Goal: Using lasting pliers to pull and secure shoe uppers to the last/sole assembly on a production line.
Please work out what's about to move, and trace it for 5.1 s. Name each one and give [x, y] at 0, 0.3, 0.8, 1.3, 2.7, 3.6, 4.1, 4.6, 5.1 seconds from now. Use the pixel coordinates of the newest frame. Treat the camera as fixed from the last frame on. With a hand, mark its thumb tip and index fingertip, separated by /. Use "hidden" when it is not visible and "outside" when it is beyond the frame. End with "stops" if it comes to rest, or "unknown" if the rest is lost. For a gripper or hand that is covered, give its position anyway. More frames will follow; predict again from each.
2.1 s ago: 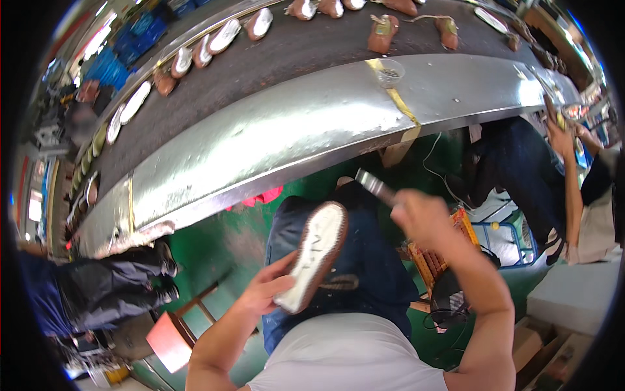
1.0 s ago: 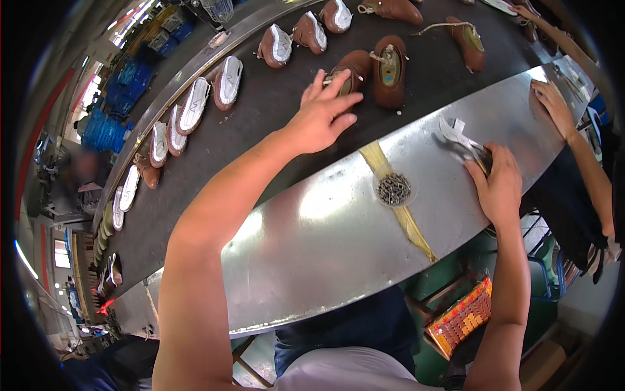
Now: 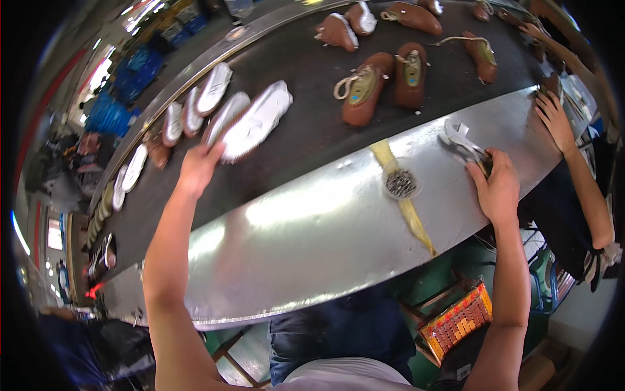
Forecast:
metal lasting pliers: [469, 148] [476, 130] [356, 349] [345, 356] [342, 332] [351, 309] [352, 316] [352, 316] [360, 316]
brown shoe with white underside: [255, 121] [192, 273] [216, 274] [319, 354] [326, 346] [339, 341] [339, 339] [338, 342] [340, 338]
brown shoe with white underside: [225, 119] [162, 266] [172, 291] stops
left hand: [221, 145]/[217, 159] [172, 313]/[170, 303] [213, 246]/[209, 224] [310, 342]/[302, 319] [313, 326]/[313, 310] [330, 336]/[323, 313] [293, 302]/[303, 302] [288, 315]/[294, 305] [327, 336]/[335, 329]
right hand: [474, 166]/[489, 152] [480, 156]/[494, 141] [355, 367]/[353, 356] [351, 377]/[350, 369] [347, 348]/[353, 341] [341, 340]/[360, 320] [352, 343]/[352, 335] [353, 341]/[352, 333] [359, 341]/[367, 326]

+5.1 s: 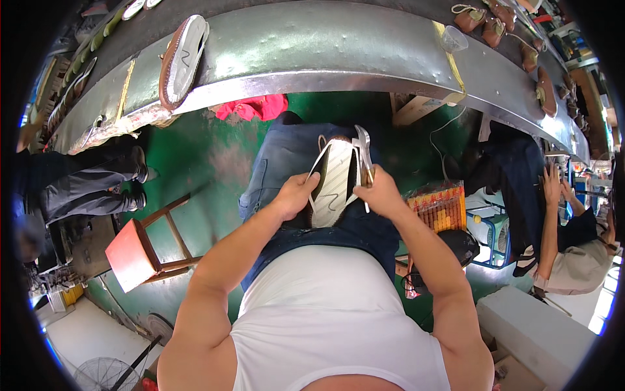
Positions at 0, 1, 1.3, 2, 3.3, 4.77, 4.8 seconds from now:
metal lasting pliers: [365, 159] [347, 200] [344, 200] [363, 188] [392, 177] [357, 192] [359, 191]
brown shoe with white underside: [333, 183] [341, 184] [336, 178] [343, 177] [330, 169] [333, 185] [334, 185]
left hand: [320, 176]/[324, 178] [315, 195]/[323, 179] [309, 176]/[320, 171] [330, 193]/[334, 168] [346, 135]/[330, 102] [330, 168]/[332, 160] [332, 169]/[333, 161]
right hand: [356, 188]/[365, 176] [367, 220]/[371, 214] [356, 214]/[359, 205] [378, 200]/[382, 192] [387, 188]/[383, 189] [361, 208]/[352, 210] [367, 207]/[354, 210]

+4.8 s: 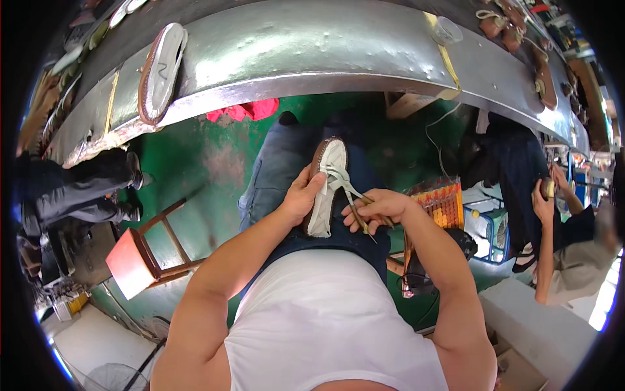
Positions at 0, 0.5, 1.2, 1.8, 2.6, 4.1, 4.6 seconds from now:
metal lasting pliers: [351, 194] [353, 169] [350, 212] [359, 190] [361, 185] [338, 186] [343, 170]
brown shoe with white underside: [325, 188] [323, 191] [332, 187] [323, 187] outside stops
brown shoe with white underside: [162, 74] [162, 74] [162, 74] [162, 74] hidden [307, 185] [315, 187]
left hand: [322, 172]/[324, 162] [329, 180]/[323, 171] [326, 212]/[311, 178] [318, 203]/[313, 174] outside [304, 169]/[303, 134] [315, 184]/[320, 135]
right hand: [359, 211]/[346, 213] [355, 182]/[368, 185] [360, 222]/[371, 220] [366, 206]/[369, 211] [365, 194]/[361, 203] [337, 205]/[330, 204] [353, 190]/[354, 186]

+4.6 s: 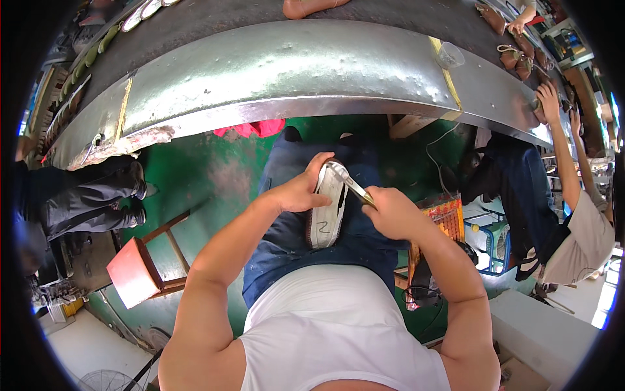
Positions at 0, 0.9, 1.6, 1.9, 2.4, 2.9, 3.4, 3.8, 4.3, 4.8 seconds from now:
metal lasting pliers: [354, 187] [344, 192] [367, 181] [373, 178] [347, 173] [361, 174] [376, 196] [361, 213] [343, 213] [357, 202]
brown shoe with white underside: [326, 203] [322, 202] [327, 203] [328, 202] [332, 208] [340, 197] [334, 201] [343, 200] [336, 201] [339, 195]
left hand: [327, 200]/[332, 153] [316, 174]/[319, 154] [326, 175]/[330, 157] [323, 179]/[332, 158] [318, 154]/[323, 164] [336, 224]/[322, 182] [327, 214]/[325, 187] [336, 224]/[325, 189] [315, 196]/[335, 191] [315, 189]/[321, 188]
right hand: [364, 206]/[364, 202] [343, 208]/[347, 206] [369, 199]/[364, 202] [350, 204]/[363, 198] [343, 212]/[339, 195] [351, 214]/[350, 193] [369, 209]/[369, 204] [378, 225]/[379, 219] [364, 231]/[367, 224] [370, 226]/[373, 216]

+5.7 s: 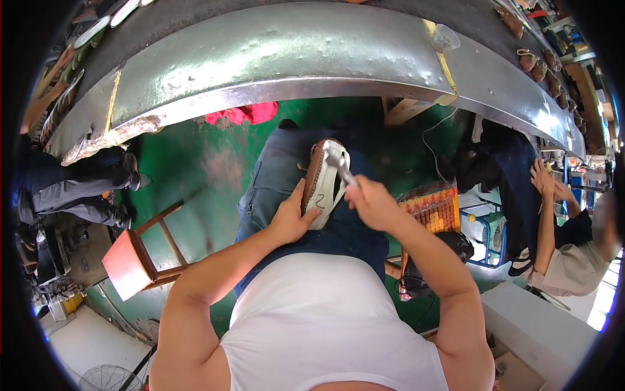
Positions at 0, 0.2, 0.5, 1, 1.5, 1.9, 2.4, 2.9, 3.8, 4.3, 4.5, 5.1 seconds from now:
metal lasting pliers: [344, 172] [349, 178] [384, 184] [352, 202] [353, 193] [337, 200] [363, 176] [342, 217] [353, 231] [351, 193] [348, 196] [385, 198]
brown shoe with white underside: [324, 184] [326, 182] [315, 163] [324, 192] [329, 195] [322, 192] [327, 196] [326, 195] [332, 195] [336, 193] [330, 197] [324, 193]
left hand: [318, 210]/[302, 174] [317, 222]/[304, 177] [308, 159]/[294, 124] [315, 184]/[311, 181] [308, 169]/[312, 168] [316, 173]/[323, 170] [336, 181]/[328, 173] [339, 184]/[334, 178] [344, 191]/[333, 176] [333, 204]/[318, 167] [323, 224]/[305, 190] [305, 207]/[308, 181]
right hand: [344, 192]/[352, 196] [354, 193]/[357, 201] [382, 190]/[379, 196] [363, 224]/[367, 222] [361, 214]/[370, 219] [337, 218]/[344, 221] [363, 195]/[365, 204] [358, 235]/[364, 227] [363, 244]/[373, 239] [356, 206]/[364, 213] [357, 206]/[367, 213] [387, 207]/[381, 217]

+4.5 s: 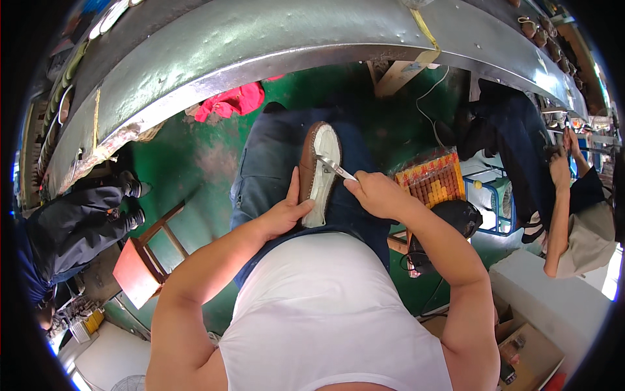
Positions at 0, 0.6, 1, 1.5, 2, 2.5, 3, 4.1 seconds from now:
metal lasting pliers: [338, 170] [378, 169] [450, 58] [462, 24] [464, 32] [464, 32] [459, 25] [321, 133]
brown shoe with white underside: [319, 174] [307, 169] outside outside outside stops
brown shoe with white underside: hidden hidden outside outside outside outside [192, 25] [298, 165]
brown shoe with white underside: hidden hidden outside outside outside outside [161, 23] [152, 46]
left hand: [315, 203]/[295, 170] [290, 187]/[293, 160] outside outside outside outside [156, 59]/[154, 62] [291, 149]/[288, 112]
right hand: [348, 180]/[361, 186] [380, 178]/[376, 189] [453, 71]/[454, 70] [465, 33]/[477, 35] [467, 40]/[480, 39] [468, 41]/[481, 40] [464, 35]/[476, 32] [313, 165]/[319, 146]

